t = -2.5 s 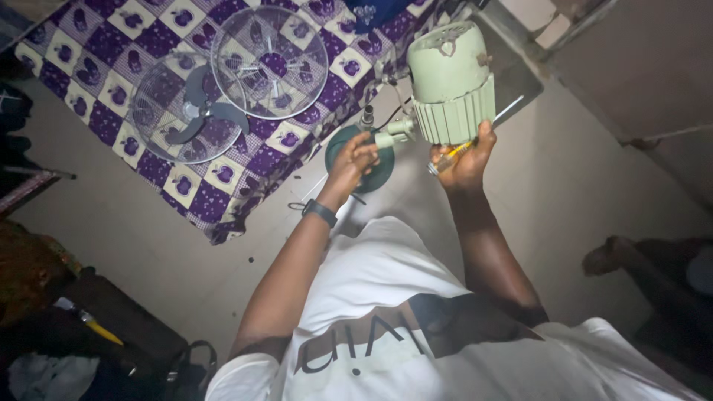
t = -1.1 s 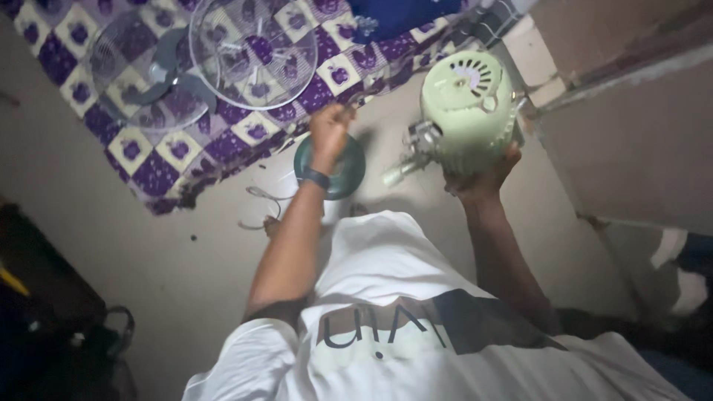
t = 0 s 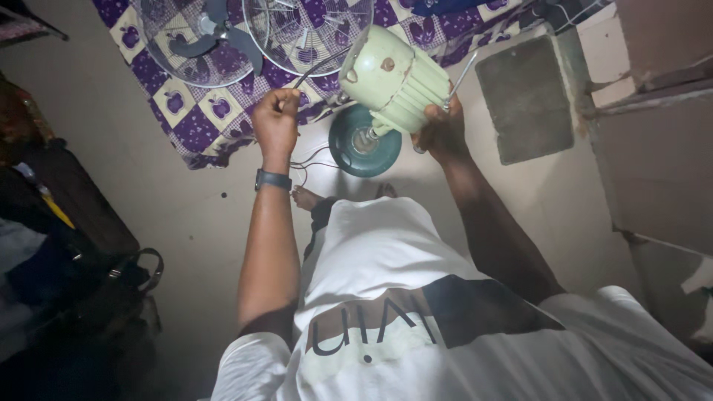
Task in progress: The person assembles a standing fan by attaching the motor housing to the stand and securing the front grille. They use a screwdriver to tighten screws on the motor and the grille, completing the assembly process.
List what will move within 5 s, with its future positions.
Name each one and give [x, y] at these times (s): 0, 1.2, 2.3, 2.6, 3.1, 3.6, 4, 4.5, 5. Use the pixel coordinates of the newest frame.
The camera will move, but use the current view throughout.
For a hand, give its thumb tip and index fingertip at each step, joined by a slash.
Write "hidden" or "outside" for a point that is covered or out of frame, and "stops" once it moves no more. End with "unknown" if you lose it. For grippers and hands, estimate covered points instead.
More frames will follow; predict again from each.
pale green fan motor housing: [394, 80] [338, 140] [330, 127] [348, 116] [348, 116] [353, 116] [359, 116] [362, 122] [338, 131]
yellow-handled screwdriver: [455, 89] hidden [464, 151] [470, 155] [466, 152] [441, 149] [425, 131] [412, 86] [415, 80]
left hand: [295, 95]/[295, 97] [297, 128]/[297, 120] [318, 95]/[303, 84] [358, 73]/[353, 74] [394, 111]/[321, 84] [393, 112]/[328, 83] [396, 114]/[336, 80] [395, 109]/[335, 82] [350, 126]/[326, 130]
right hand: [428, 105]/[422, 76] [364, 180]/[381, 118] [451, 141]/[445, 134] [458, 144]/[450, 141] [455, 144]/[453, 139] [445, 138]/[446, 126] [428, 145]/[421, 132] [418, 93]/[409, 83] [434, 78]/[416, 70]

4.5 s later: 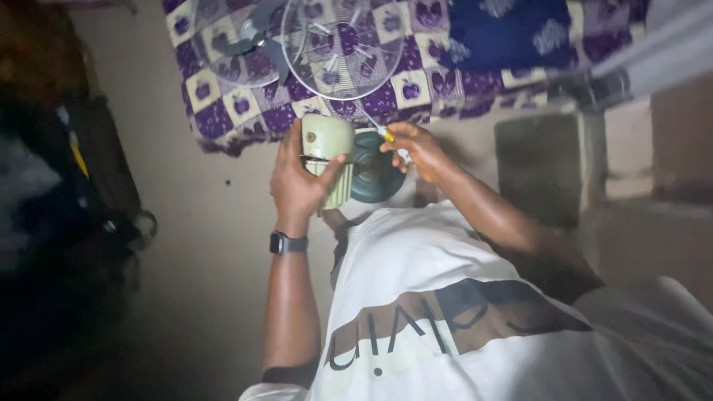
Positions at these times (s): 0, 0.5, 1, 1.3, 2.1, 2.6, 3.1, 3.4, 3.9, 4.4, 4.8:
pale green fan motor housing: [328, 156] [308, 162] [301, 160] [299, 168] stops
yellow-handled screwdriver: [387, 135] [384, 131] [394, 146] [379, 130] [384, 119] [401, 126] [398, 127] [390, 129] stops
left hand: [343, 156]/[295, 119] [301, 160]/[278, 158] [288, 165]/[266, 169] [292, 175]/[267, 186] [361, 192]/[351, 194] [362, 162]/[352, 164] [363, 164]/[356, 169] stops
right hand: [389, 143]/[386, 131] [400, 135]/[388, 122] [410, 151]/[399, 140] [394, 120]/[386, 116] [395, 102]/[389, 100] [415, 109]/[408, 108] [412, 110]/[405, 108] [402, 112]/[397, 111] stops

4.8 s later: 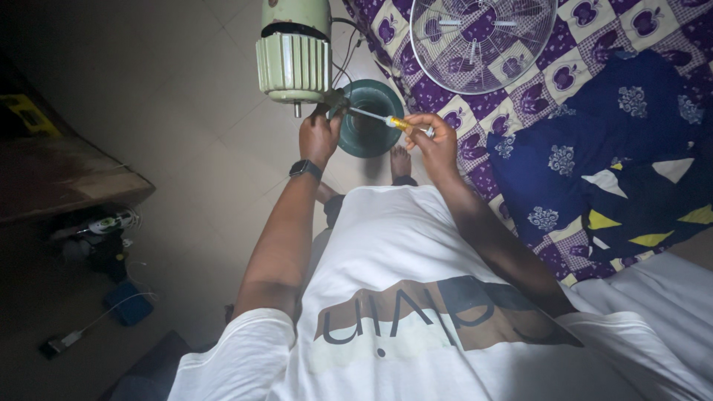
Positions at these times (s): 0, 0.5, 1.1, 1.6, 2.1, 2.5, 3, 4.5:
left hand: [341, 111]/[332, 104] [344, 112]/[334, 103] [338, 117]/[330, 108] [342, 115]/[333, 97] [332, 116]/[332, 114] [320, 112]/[320, 104] [318, 103]/[323, 97] [319, 106]/[326, 97]
right hand: [409, 129]/[410, 123] [408, 141]/[410, 124] [406, 140]/[414, 125] [403, 139]/[398, 136] [413, 129]/[413, 123] [416, 121]/[409, 135] [404, 140]/[408, 129] [401, 140]/[407, 123]

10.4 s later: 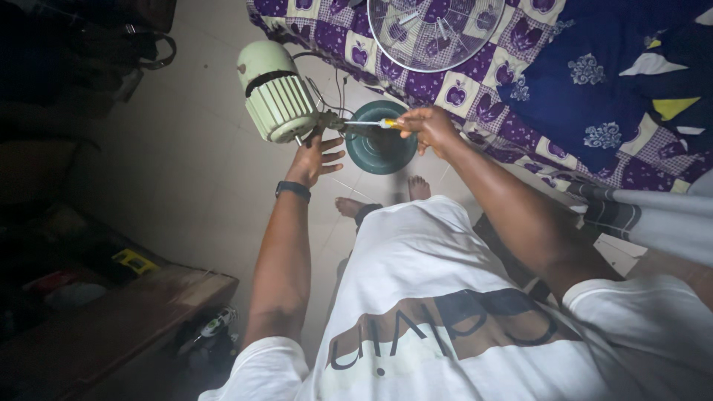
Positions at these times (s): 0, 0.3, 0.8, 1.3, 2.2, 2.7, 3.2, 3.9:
yellow-handled screwdriver: [385, 124] [384, 120] [386, 121] [385, 118] [382, 121] [382, 121] [394, 124] [416, 92]
right hand: [402, 124]/[399, 123] [395, 131]/[398, 112] [394, 114]/[405, 130] [389, 127]/[391, 113] [391, 133]/[389, 118] [383, 124]/[389, 123] [401, 127]/[402, 132] [430, 104]/[428, 88]

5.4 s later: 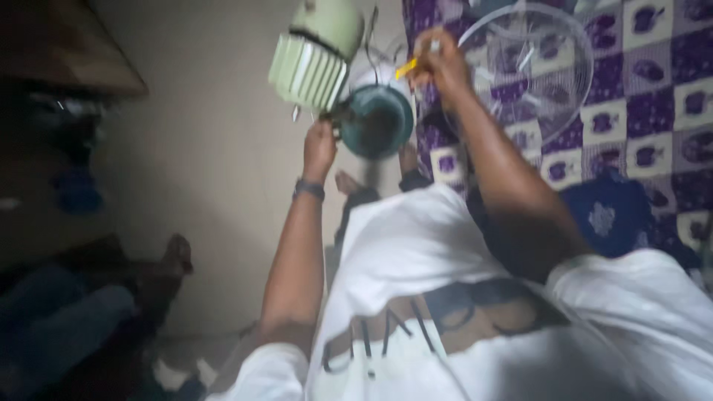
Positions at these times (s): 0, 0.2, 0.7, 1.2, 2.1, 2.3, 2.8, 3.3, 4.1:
yellow-handled screwdriver: [403, 70] [396, 77] [397, 81] stops
right hand: [421, 55]/[422, 43] [414, 58]/[416, 49] [418, 58]/[416, 50] [417, 58]/[416, 52] [419, 62]/[417, 52] [420, 64]/[419, 54] [422, 63]/[420, 58] stops

